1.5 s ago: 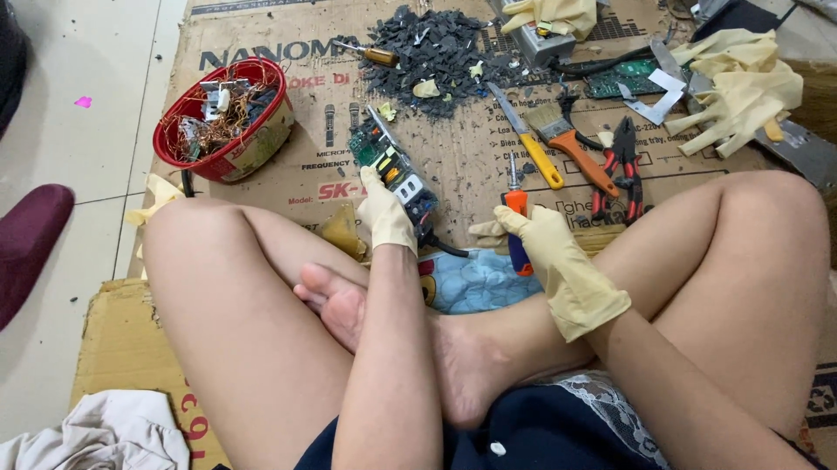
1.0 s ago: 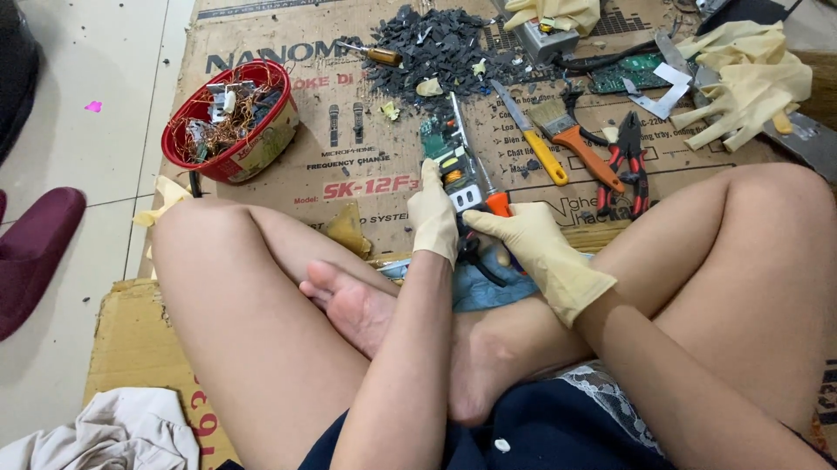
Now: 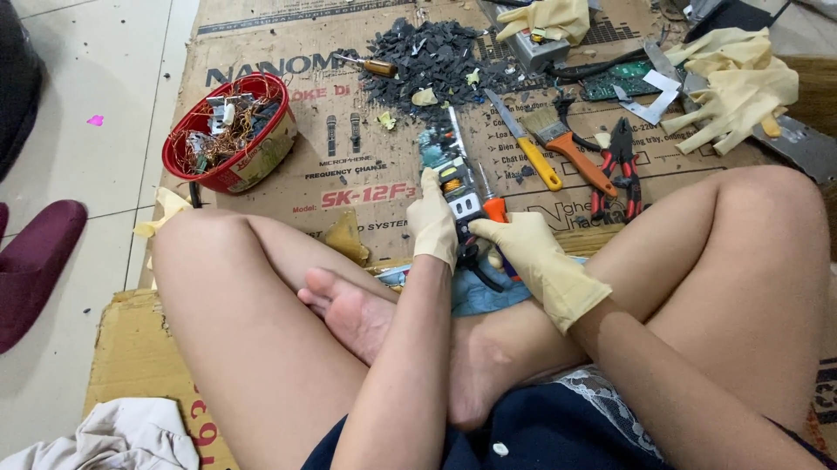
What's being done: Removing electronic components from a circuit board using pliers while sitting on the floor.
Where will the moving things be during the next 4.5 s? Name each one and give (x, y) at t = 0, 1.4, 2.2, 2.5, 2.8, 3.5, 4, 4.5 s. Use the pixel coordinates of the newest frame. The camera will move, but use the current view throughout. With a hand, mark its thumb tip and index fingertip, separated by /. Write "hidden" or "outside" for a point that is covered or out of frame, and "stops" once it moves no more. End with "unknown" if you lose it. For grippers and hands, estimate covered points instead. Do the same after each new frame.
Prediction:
green circuit board with black cord: (450, 174) (410, 179) (409, 174) (414, 169) (417, 173) (420, 172) stops
orange and blue screwdriver: (497, 215) (460, 209) stops
red and black pliers: (619, 170) (619, 119) (514, 196) (496, 211) (490, 219) (490, 227) (495, 222) (490, 210)
orange-handled paintbrush: (565, 146) (593, 83) (542, 137) stops
left hand: (435, 161)/(439, 197) (388, 167)/(410, 190) (395, 158)/(396, 191) (404, 161)/(404, 191) (408, 163)/(406, 192) stops
right hand: (470, 226)/(484, 242) (579, 161)/(614, 153) (539, 194)/(526, 179) (516, 201)/(497, 171) (516, 204)/(486, 174) (529, 211)/(519, 209) (537, 239)/(526, 236) (523, 202)/(528, 196)

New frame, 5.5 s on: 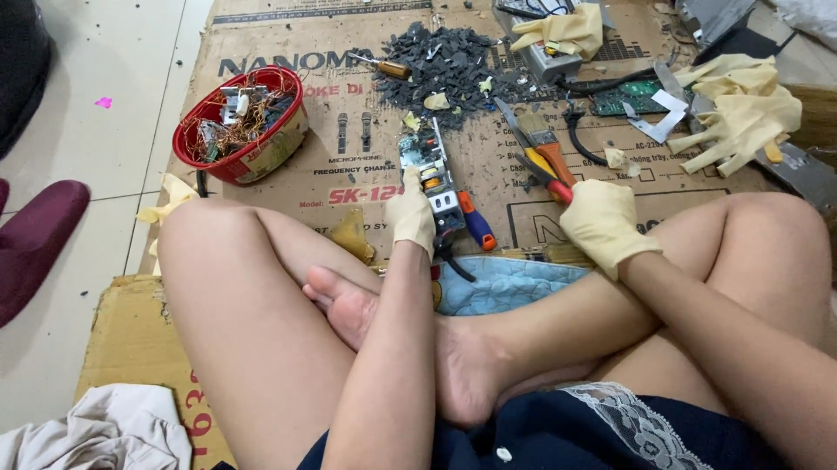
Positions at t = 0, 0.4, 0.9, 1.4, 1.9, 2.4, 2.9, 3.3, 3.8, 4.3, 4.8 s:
green circuit board with black cord: (429, 178) (431, 180) (441, 173) (445, 177) (448, 184) (432, 203) (435, 204) (433, 206) (446, 186) (449, 212) (432, 210)
orange and blue screwdriver: (472, 214) (473, 216) (521, 226) (522, 252) (517, 254) (518, 250) (531, 237) (524, 238) (566, 201) (528, 232) (518, 238)
red and black pliers: (552, 183) (570, 214) stops
left hand: (421, 162)/(417, 193) (408, 168)/(421, 191) (418, 155)/(437, 186) (423, 159)/(438, 184) (435, 169)/(443, 201) (448, 189)/(441, 223) (431, 201)/(429, 223) (426, 200)/(424, 227) (425, 177)/(448, 229) (428, 242)/(425, 191) (440, 262)/(456, 195)
right hand: (576, 212)/(578, 207) (471, 236)/(492, 230) (518, 219)/(508, 226) (505, 258)/(510, 235) (503, 255)/(505, 256) (510, 251)/(504, 248) (523, 242)/(521, 238) (500, 259)/(518, 266) (528, 199)/(529, 213) (497, 248)/(504, 259) (501, 253)/(500, 259)

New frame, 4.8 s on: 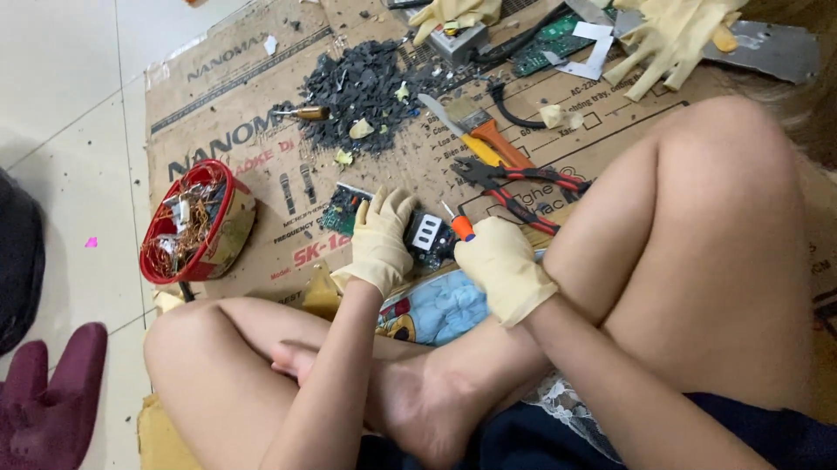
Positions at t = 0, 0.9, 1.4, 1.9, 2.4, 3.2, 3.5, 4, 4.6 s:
green circuit board with black cord: (392, 225) (393, 235) (388, 232) (385, 234) (379, 235) (386, 245) (384, 242) (382, 248) (379, 251)
orange and blue screwdriver: (464, 231) (464, 208) (464, 228) (469, 200) (446, 221) (465, 203) (461, 239) (456, 250) (450, 253)
left hand: (420, 270)/(411, 200) (409, 249)/(412, 215) (413, 243)/(403, 214) (410, 241)/(396, 208) (402, 246)/(393, 213) (407, 263)/(398, 226) (423, 263)/(403, 217) (408, 205)/(404, 219) (408, 211)/(403, 225)
right hand: (463, 247)/(471, 249) (454, 225)/(463, 226) (445, 254)/(455, 249) (454, 213)/(459, 215) (442, 228)/(443, 206) (455, 219)/(456, 218) (457, 242)/(464, 250) (454, 249)/(462, 248) (451, 253)/(452, 253)

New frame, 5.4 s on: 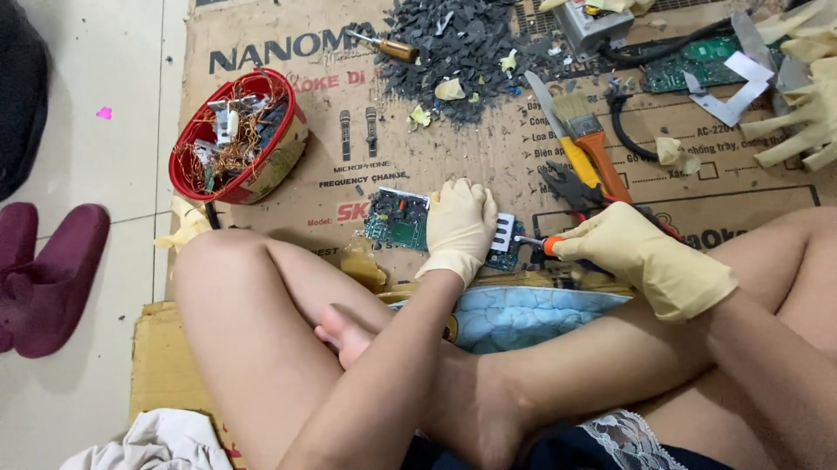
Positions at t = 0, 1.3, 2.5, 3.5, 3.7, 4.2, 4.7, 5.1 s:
orange and blue screwdriver: (556, 245) (547, 240) (559, 247) (522, 260) (528, 255) (562, 245) (555, 254) (537, 249)
right hand: (556, 252)/(557, 240) (539, 239)/(548, 231) (559, 246)/(561, 249) (519, 265)/(539, 261) (520, 252)/(526, 258) (558, 232)/(567, 228) (555, 262)/(555, 253) (536, 265)/(540, 261)

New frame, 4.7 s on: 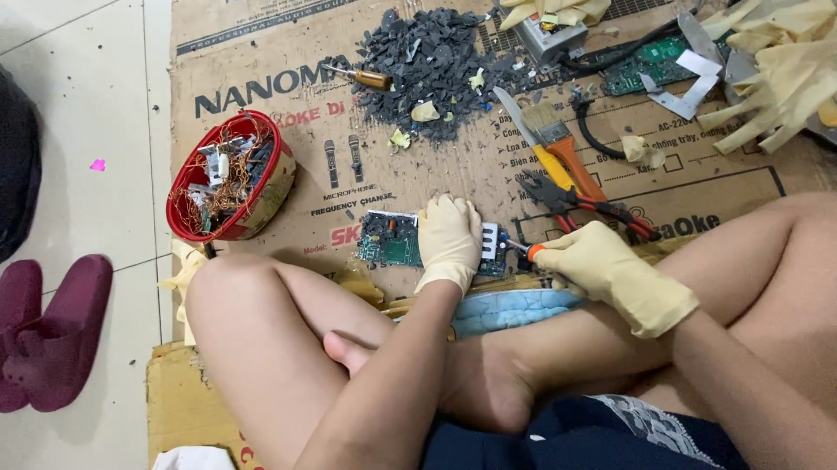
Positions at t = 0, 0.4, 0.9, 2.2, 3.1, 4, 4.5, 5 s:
green circuit board with black cord: (434, 244) (432, 244) (432, 244) (433, 241) (437, 236) (449, 244) (430, 214) (424, 214)
orange and blue screwdriver: (538, 253) (515, 248) (540, 239) (604, 225) stops
left hand: (471, 207)/(464, 217) (471, 208)/(462, 218) (472, 209)/(464, 217) (471, 204)/(464, 214) (472, 201)/(467, 213) (425, 206)/(418, 215) (392, 208)/(393, 224) (385, 202)/(416, 203)
right hand: (537, 262)/(537, 253) (520, 266)/(524, 261) (539, 254)/(553, 238) (506, 235)/(503, 228) (506, 218)/(511, 225) (526, 237)/(525, 236) (478, 179)/(498, 171) (473, 168)/(497, 157)

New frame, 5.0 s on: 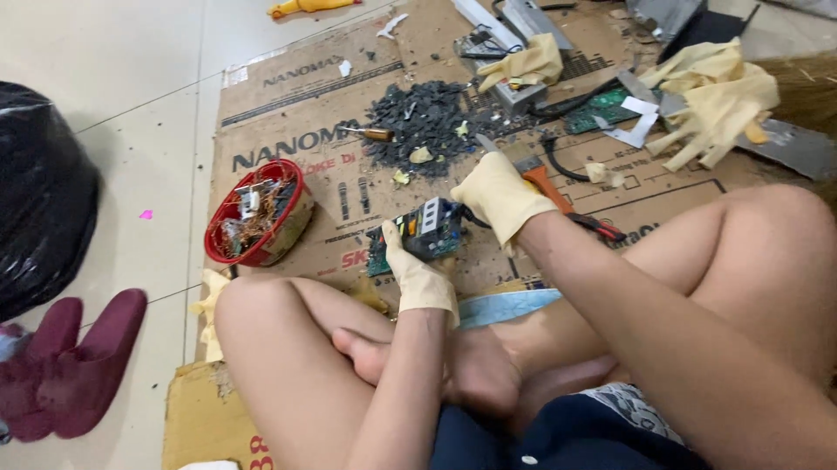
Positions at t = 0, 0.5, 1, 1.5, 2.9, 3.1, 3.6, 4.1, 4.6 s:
green circuit board with black cord: (418, 232) (386, 215) (404, 212) (375, 237) (391, 230) (389, 232) (385, 230) (376, 241) (371, 242)
red and black pliers: (595, 226) (595, 226) (595, 226) (584, 221) (687, 188) (708, 181) (638, 201) (610, 205) (581, 205)
left hand: (384, 219)/(412, 225) (416, 200)/(388, 212) (406, 197)/(402, 207) (377, 219)/(374, 228) (388, 213)/(389, 219) (390, 213)/(390, 220) (384, 215)/(386, 223) (374, 223)/(379, 235) (371, 225)/(372, 235)
right hand: (459, 193)/(479, 185) (511, 194)/(532, 198) (566, 215)/(573, 212) (572, 199)/(569, 204) (522, 183)/(520, 214) (530, 196)/(526, 229) (503, 217)/(506, 250) (493, 232)/(512, 256) (500, 236)/(518, 248)

